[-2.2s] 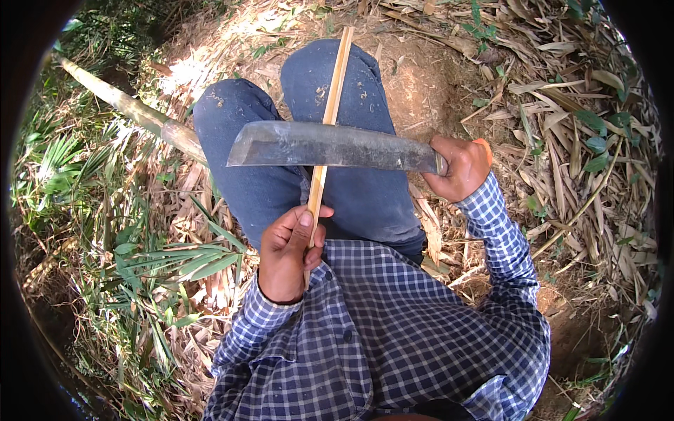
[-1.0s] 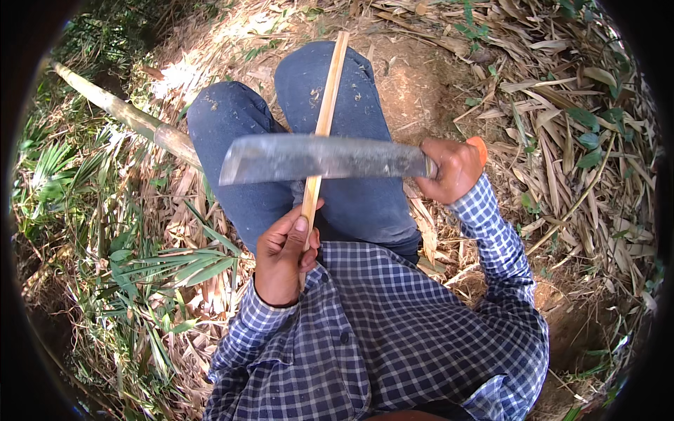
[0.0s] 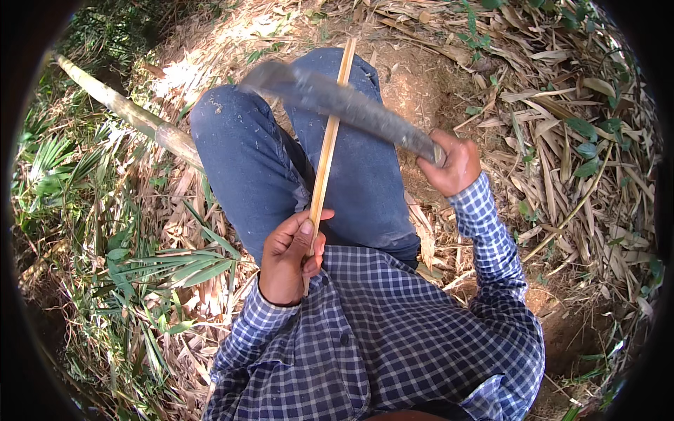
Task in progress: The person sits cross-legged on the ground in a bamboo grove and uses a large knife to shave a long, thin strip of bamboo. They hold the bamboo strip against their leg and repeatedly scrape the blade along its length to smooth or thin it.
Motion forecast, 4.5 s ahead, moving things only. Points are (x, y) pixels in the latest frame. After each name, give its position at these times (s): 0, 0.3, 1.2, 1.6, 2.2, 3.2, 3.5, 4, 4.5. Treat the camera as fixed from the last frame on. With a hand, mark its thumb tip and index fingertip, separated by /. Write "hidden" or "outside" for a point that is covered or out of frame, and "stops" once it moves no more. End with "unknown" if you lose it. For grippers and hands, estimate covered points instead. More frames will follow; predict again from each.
machete with orange handle: (357, 109) (346, 162) (373, 80) (355, 138) (364, 98) (359, 124) (381, 71) (355, 153) (404, 54)
left hand: (305, 221)/(326, 210) (305, 215)/(329, 207) (303, 220)/(325, 223) (311, 218)/(326, 223) (305, 223)/(320, 231) (310, 217)/(328, 226) (309, 221)/(326, 233) (311, 220)/(331, 216) (309, 228)/(329, 221)
right hand: (422, 157)/(428, 143) (415, 175)/(426, 163) (428, 139)/(430, 128) (421, 167)/(430, 158) (429, 138)/(432, 124) (426, 158)/(431, 144) (435, 123)/(438, 113) (424, 171)/(429, 158) (437, 121)/(440, 109)

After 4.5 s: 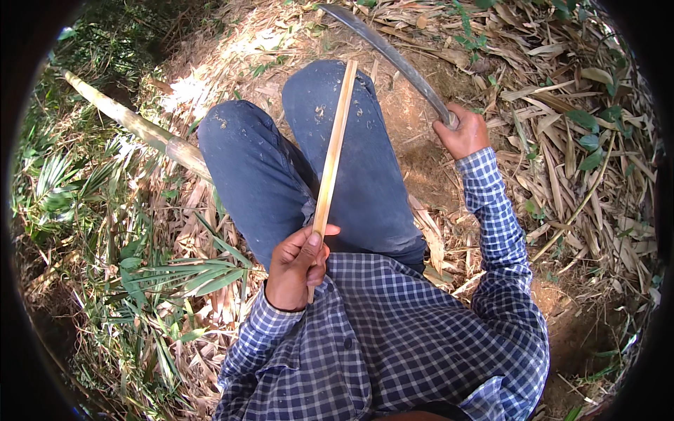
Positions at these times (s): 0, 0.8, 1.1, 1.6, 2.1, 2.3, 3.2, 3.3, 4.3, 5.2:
machete with orange handle: (400, 61) (357, 141) (364, 113) (370, 82) (347, 165) (351, 135) (356, 103) (348, 124) (364, 68) (351, 123)
thin bamboo strip: (326, 188) (315, 171) (319, 177) (317, 184) (318, 183) (317, 174) (320, 177) stops
left hand: (315, 233)/(334, 227) (306, 215)/(309, 187) (307, 223)/(312, 196) (305, 223)/(309, 195) (307, 220)/(311, 193) (305, 219)/(308, 191) (309, 227)/(312, 200) (310, 228)/(312, 201) (309, 226)/(315, 200) (310, 227)/(321, 204)
right hand: (436, 125)/(439, 113) (424, 168)/(430, 156) (426, 154)/(433, 142) (425, 128)/(429, 115) (416, 173)/(423, 165) (416, 165)/(424, 155) (415, 146)/(425, 137) (413, 152)/(422, 143) (412, 125)/(417, 111) (416, 146)/(418, 132)

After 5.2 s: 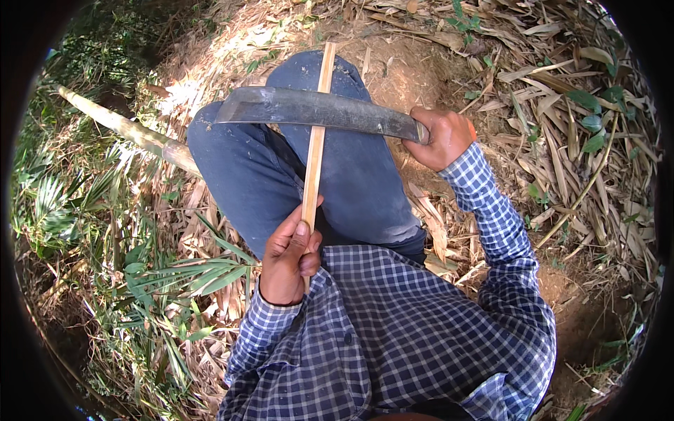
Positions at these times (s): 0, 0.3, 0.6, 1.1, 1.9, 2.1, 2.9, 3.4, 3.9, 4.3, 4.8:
machete with orange handle: (341, 113) (338, 101) (352, 63) (334, 125) (338, 117) (337, 137) (335, 182) (341, 102) (339, 107) (337, 135) (339, 135)
left hand: (303, 222)/(314, 197) (300, 226)/(312, 203) (299, 228)/(314, 207) (297, 228)/(315, 207) (296, 228)/(317, 212) (295, 230)/(316, 214) (300, 217)/(321, 201) (299, 223)/(318, 206) stops
right hand: (410, 132)/(412, 118) (407, 125)/(408, 111) (411, 119)/(415, 109) (412, 138)/(418, 130) (407, 153)/(411, 141) (407, 145)/(410, 132) (407, 172)/(411, 157) (410, 136)/(417, 125) (413, 125)/(415, 115) (410, 158)/(417, 145) (411, 143)/(415, 130)

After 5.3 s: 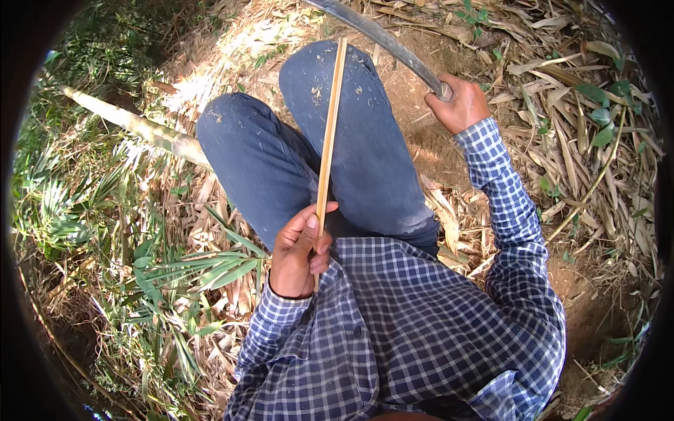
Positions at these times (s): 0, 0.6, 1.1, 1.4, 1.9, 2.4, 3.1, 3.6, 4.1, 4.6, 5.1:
machete with orange handle: (385, 40) (355, 105) (359, 109) (349, 121) (350, 150) (354, 119) (351, 113) (345, 137) (361, 66) (376, 47) (357, 113)
thin bamboo strip: (325, 168) (327, 168) (328, 168) (323, 164) (319, 177) (324, 150) (324, 149) (323, 164) (321, 167) (322, 169) (328, 166)
left hand: (312, 217)/(330, 204) (313, 213)/(333, 198) (313, 212)/(331, 200) (312, 216)/(332, 202) (309, 220)/(329, 206) (304, 192)/(341, 189) (310, 188)/(333, 198) (308, 203)/(328, 216) (305, 208)/(326, 221) (308, 207)/(330, 220) (313, 202)/(336, 217)
right hand: (430, 100)/(431, 88) (425, 133)/(429, 121) (428, 120)/(435, 113) (424, 143)/(428, 129) (422, 145)/(425, 132) (423, 157)/(429, 141) (417, 151)/(424, 136) (418, 142)/(424, 129) (423, 113)/(425, 100) (432, 115)/(435, 103) (421, 152)/(428, 138)

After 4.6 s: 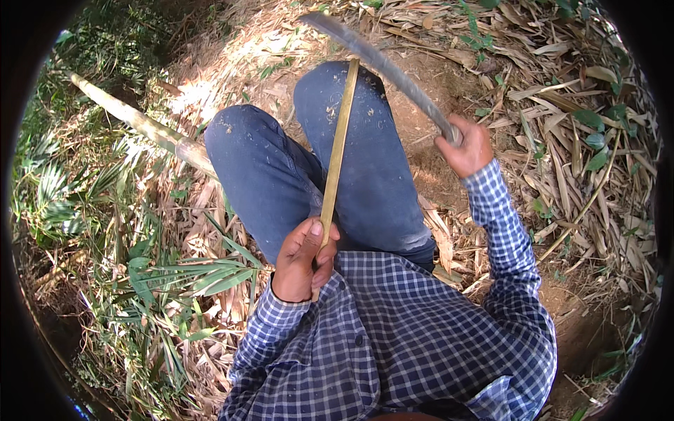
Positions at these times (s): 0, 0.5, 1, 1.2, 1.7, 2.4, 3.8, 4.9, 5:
machete with orange handle: (389, 69) (366, 132) (359, 138) (363, 123) (375, 118) (362, 138) (376, 89) (359, 129) (361, 122)
left hand: (315, 220)/(336, 234) (321, 215)/(342, 231) (317, 225)/(336, 240) (314, 229)/(335, 246) (325, 223)/(346, 237) (328, 213)/(347, 227) (309, 224)/(332, 240) stops
right hand: (437, 139)/(440, 127) (425, 174)/(432, 161) (427, 160)/(432, 148) (429, 155)/(433, 146) (433, 173)/(437, 160) (423, 180)/(429, 168) (428, 147)/(430, 136) (423, 162)/(431, 151) (425, 160)/(431, 150)

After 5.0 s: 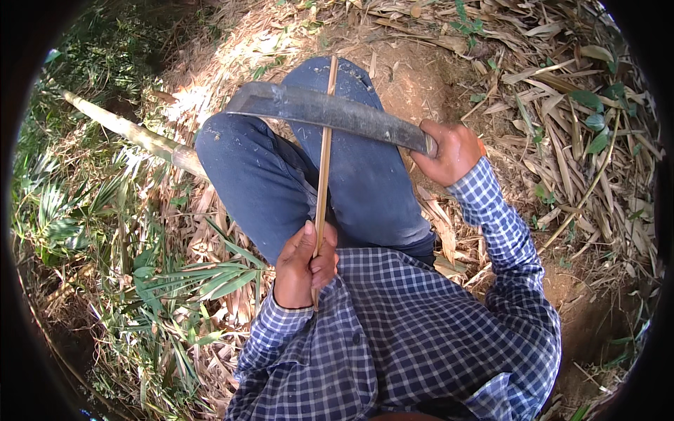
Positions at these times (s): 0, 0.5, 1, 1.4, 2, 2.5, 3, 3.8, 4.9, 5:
machete with orange handle: (349, 116) (354, 81) (361, 70) (336, 165) (342, 140) (353, 77) (335, 125) (342, 125) (332, 142) (332, 123)
thin bamboo strip: (322, 186) (320, 184) (323, 183) (333, 187) (334, 187) (332, 188) (334, 188) (342, 162) stops
left hand: (304, 219)/(331, 239) (301, 222)/(329, 242) (310, 219)/(330, 236) (321, 212)/(337, 229) (321, 221)/(336, 240) (320, 224)/(335, 242) (321, 225)/(337, 242) (334, 187)/(353, 204) stops
right hand: (417, 149)/(423, 139) (417, 131)/(423, 120) (416, 136)/(419, 122) (404, 170)/(414, 158) (409, 141)/(419, 136) (409, 127)/(419, 120) (405, 132)/(410, 119) (402, 142)/(416, 141) (400, 142)/(411, 139) (401, 139)/(412, 137)

